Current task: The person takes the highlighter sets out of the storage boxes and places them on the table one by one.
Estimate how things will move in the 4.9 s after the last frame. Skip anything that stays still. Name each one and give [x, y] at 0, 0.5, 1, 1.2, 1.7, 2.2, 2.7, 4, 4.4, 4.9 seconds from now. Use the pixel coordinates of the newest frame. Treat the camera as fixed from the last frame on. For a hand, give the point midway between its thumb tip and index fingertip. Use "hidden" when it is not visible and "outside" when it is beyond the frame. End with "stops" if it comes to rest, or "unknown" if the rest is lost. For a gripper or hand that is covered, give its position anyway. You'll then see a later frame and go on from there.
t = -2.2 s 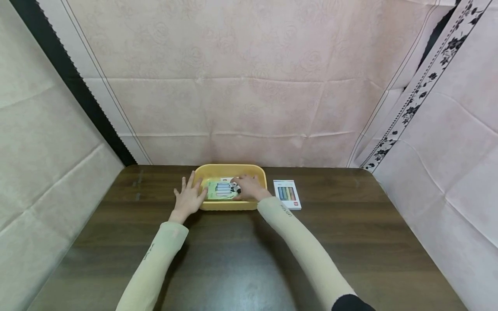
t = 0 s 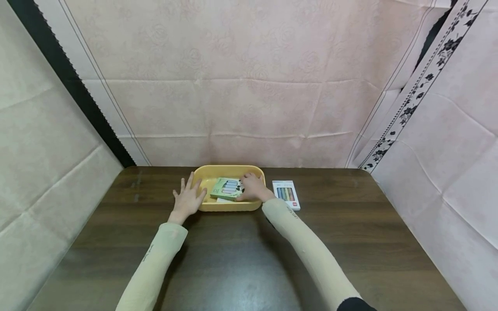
green panda highlighter pack: [228, 188] [228, 188] [228, 188] [229, 188] [230, 187] [234, 188] [236, 188] [241, 188] [244, 187] [247, 188]
right hand: [235, 190] [234, 189] [234, 188] [234, 188] [236, 188] [239, 188] [241, 189] [246, 189] [250, 189] [253, 191]

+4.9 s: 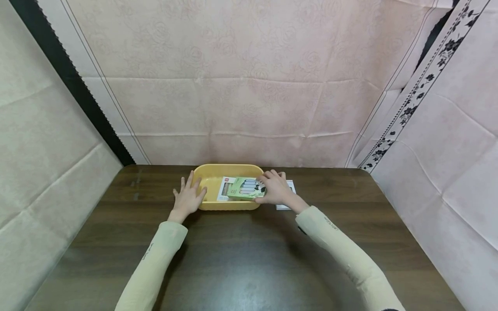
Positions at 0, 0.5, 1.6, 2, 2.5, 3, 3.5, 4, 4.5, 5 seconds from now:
green panda highlighter pack: [247, 187] [252, 188] [260, 185] [262, 184] [265, 183] [270, 183] [275, 182] [280, 184] [286, 183] [291, 185]
right hand: [253, 190] [258, 191] [265, 188] [268, 187] [272, 188] [276, 187] [281, 186] [286, 188] [292, 188] [297, 190]

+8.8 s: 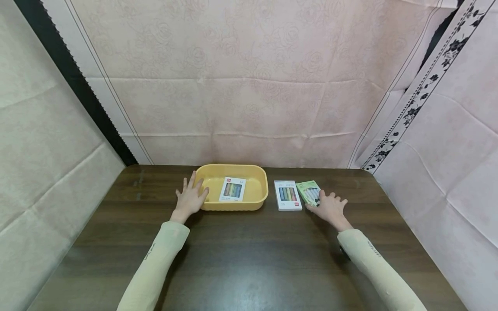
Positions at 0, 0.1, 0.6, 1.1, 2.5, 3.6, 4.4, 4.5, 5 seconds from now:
right hand: [312, 198] [312, 198] [309, 197] [308, 197] [307, 201] [304, 204] [299, 199] [298, 198] [291, 195]

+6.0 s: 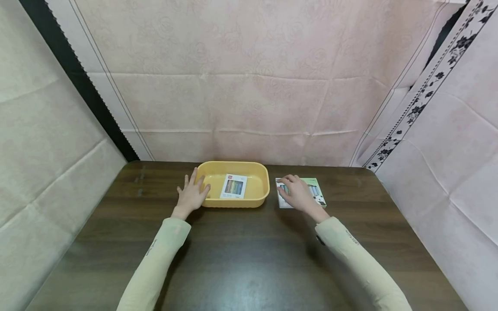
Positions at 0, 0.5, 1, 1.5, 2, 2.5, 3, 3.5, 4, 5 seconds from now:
right hand: [276, 185] [270, 184] [265, 183] [261, 184] [256, 184] [249, 185] [243, 186] [238, 188] [232, 189] [227, 194]

